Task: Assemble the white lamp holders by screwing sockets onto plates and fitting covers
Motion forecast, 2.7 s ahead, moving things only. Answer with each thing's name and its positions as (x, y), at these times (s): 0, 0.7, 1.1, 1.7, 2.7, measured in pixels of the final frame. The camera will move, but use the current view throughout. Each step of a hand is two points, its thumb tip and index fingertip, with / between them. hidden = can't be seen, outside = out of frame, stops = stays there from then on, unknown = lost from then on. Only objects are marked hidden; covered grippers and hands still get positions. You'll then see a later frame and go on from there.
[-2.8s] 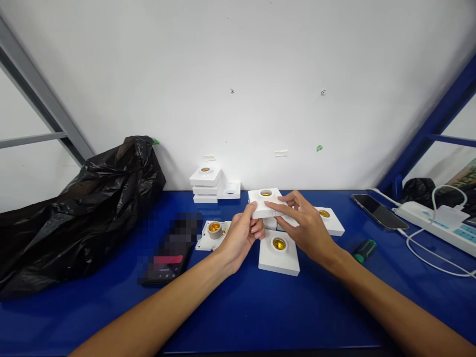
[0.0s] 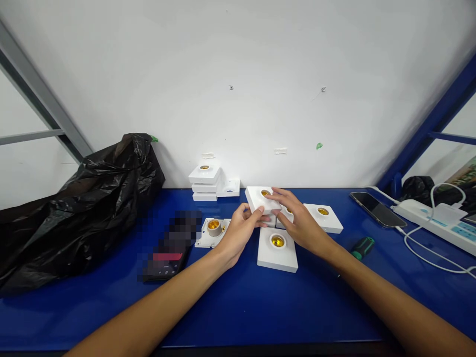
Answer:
white square lamp holder with cover and brass socket: (263, 199) (273, 203) (264, 192) stops
left hand: (266, 206)/(263, 210) (269, 225)/(282, 218) (275, 231)/(282, 230) (270, 224)/(274, 226) (230, 228)/(218, 226)
right hand: (275, 212)/(264, 198) (276, 211)/(273, 203) (275, 195)/(269, 191) (283, 196)/(274, 195) (278, 199)/(271, 201)

